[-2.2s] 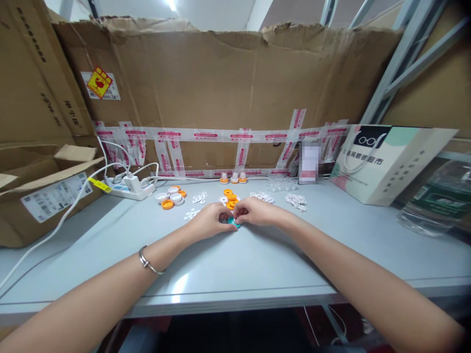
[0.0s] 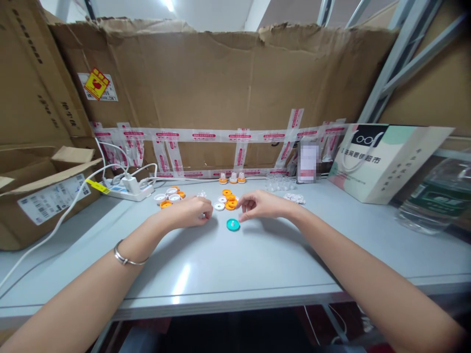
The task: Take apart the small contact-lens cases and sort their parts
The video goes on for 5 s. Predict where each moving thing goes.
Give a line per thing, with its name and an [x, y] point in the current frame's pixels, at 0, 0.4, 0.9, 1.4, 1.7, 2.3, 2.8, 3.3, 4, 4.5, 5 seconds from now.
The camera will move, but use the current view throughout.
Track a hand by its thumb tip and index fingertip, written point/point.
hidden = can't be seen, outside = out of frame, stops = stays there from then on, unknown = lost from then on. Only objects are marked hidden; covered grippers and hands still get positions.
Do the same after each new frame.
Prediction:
left hand: [204, 218]/[207, 223] [229, 222]/[229, 220] [230, 221]/[226, 224] [232, 223]/[223, 225] [231, 224]/[227, 226] [231, 225]/[232, 225] [230, 225]/[227, 225] [231, 224]/[224, 225] [226, 216]/[226, 217] [158, 210]/[156, 212] [164, 209]/[160, 216]
right hand: [240, 221]/[236, 211] [239, 234]/[231, 222] [237, 233]/[233, 223] [235, 235]/[232, 225] [235, 235]/[232, 225] [234, 236]/[231, 227] [233, 236]/[233, 227] [233, 235]/[235, 228] [233, 234]/[229, 225] stops

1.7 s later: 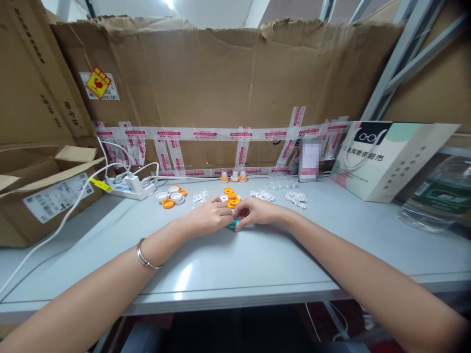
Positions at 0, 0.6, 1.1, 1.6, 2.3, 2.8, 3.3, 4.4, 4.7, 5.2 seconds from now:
teal round cap: [232, 225] [232, 225] [232, 225] [232, 225] [231, 222] [231, 222] [232, 222] [232, 197] stops
left hand: [233, 221]/[229, 223] [233, 223]/[234, 223] [232, 222]/[229, 223] [233, 221]/[226, 222] [228, 213]/[229, 214] [160, 208]/[159, 210] [167, 207]/[163, 214] [216, 205]/[221, 209] [188, 196]/[190, 199] [194, 199]/[197, 196]
right hand: [237, 232]/[234, 223] [236, 233]/[234, 225] [235, 233]/[236, 225] [235, 232]/[237, 226] [235, 231]/[231, 223] [236, 232]/[231, 220] [236, 233]/[232, 220] [232, 201]/[229, 196] [231, 202]/[228, 196] [243, 187]/[241, 184]

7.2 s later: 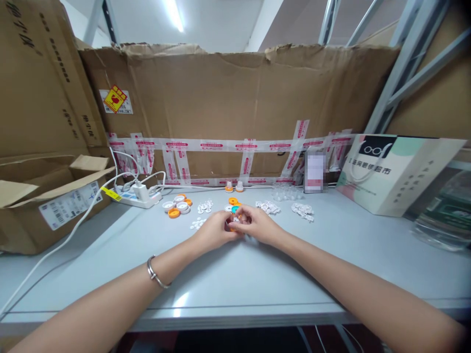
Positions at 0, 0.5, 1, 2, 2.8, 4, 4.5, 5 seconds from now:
clear lens case cup: [236, 221] [248, 204] [320, 190] hidden hidden hidden hidden hidden
white lens holder stem: [235, 223] [236, 220] [236, 220] [237, 221] [246, 193] [239, 211] [236, 212] [224, 197]
left hand: [242, 234]/[233, 232] [241, 233]/[234, 229] [240, 232]/[237, 230] [240, 233]/[237, 230] [245, 235]/[243, 227] [238, 214]/[242, 210] [237, 215]/[242, 210] [225, 202]/[230, 198]
right hand: [231, 225]/[236, 221] [244, 208]/[242, 202] [322, 192]/[325, 188] [262, 200]/[264, 200] [243, 201]/[241, 204] [240, 206]/[236, 214] [237, 216]/[236, 217] [237, 215]/[241, 214]

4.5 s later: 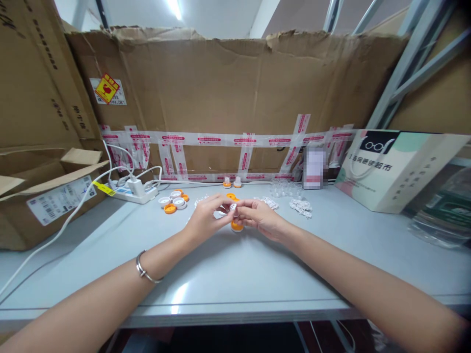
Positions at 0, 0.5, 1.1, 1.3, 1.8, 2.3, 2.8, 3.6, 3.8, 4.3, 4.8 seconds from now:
white lens holder stem: [233, 208] [221, 193] [222, 190] [229, 193] [230, 206] [234, 205] [234, 204] [235, 205] [235, 204] [236, 204] [228, 195]
white lens basket cover: [235, 209] [236, 212] [266, 198] hidden hidden hidden hidden hidden hidden hidden hidden
white lens basket cover: hidden hidden hidden [231, 193] [233, 206] [235, 207] [236, 207] [236, 208] [236, 207] [237, 207] [243, 204]
left hand: [234, 211]/[239, 206] [222, 197]/[227, 194] [224, 195]/[225, 184] [228, 198]/[226, 195] [234, 211]/[237, 208] [229, 210]/[235, 207] [227, 206]/[237, 206] [229, 210]/[234, 208] [229, 209]/[234, 205] [227, 211]/[238, 204] [228, 201]/[232, 193]
right hand: [234, 212]/[233, 213] [234, 211]/[238, 210] [264, 199]/[266, 197] [252, 189]/[249, 193] [234, 207]/[235, 209] [238, 202]/[234, 205] [237, 203]/[235, 207] [237, 206]/[230, 205] [237, 204]/[230, 202] [238, 202]/[232, 202] [243, 198]/[243, 200]

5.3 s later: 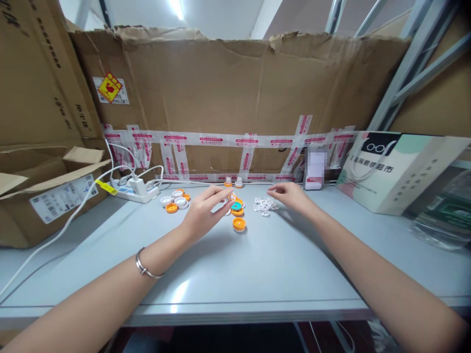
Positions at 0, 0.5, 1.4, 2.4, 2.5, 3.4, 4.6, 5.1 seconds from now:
orange cap ring: [238, 224] [238, 224] [240, 224] [252, 203] [251, 202] [150, 207] [166, 208] [166, 208]
white lens holder stem: [232, 196] [250, 188] hidden hidden hidden hidden hidden hidden
left hand: [230, 203]/[237, 190] [240, 213]/[242, 196] [241, 234]/[242, 218] [241, 237]/[240, 227] [243, 229]/[242, 215] [146, 208]/[148, 206] [237, 230]/[234, 232] [234, 231]/[229, 231]
right hand: [266, 194]/[267, 194] [256, 191]/[255, 193] [265, 202]/[267, 202] [249, 209]/[248, 203] [249, 208]/[246, 200] [249, 228]/[245, 219] [239, 238]/[237, 230] [238, 237]/[236, 230]

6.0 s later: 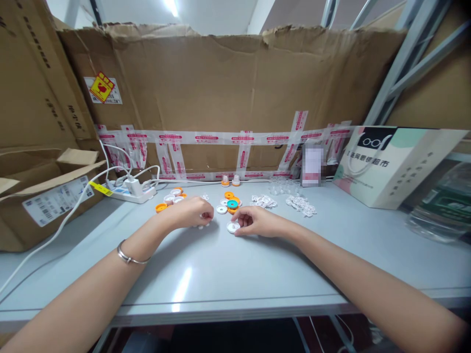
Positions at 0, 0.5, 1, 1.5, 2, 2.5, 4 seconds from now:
white round cap: [233, 227] [233, 226] [233, 228] [233, 227] [234, 229] [234, 229] [234, 207]
left hand: [207, 219]/[210, 224] [231, 233]/[231, 222] [237, 233]/[232, 227] [237, 234]/[233, 226] [233, 205]/[234, 205] [205, 206]/[204, 207] [228, 210]/[235, 209]
right hand: [237, 236]/[233, 226] [237, 237]/[233, 223] [237, 228]/[235, 228] [236, 221]/[238, 220] [233, 205]/[231, 205] [235, 210]/[236, 210] [235, 214]/[229, 204]

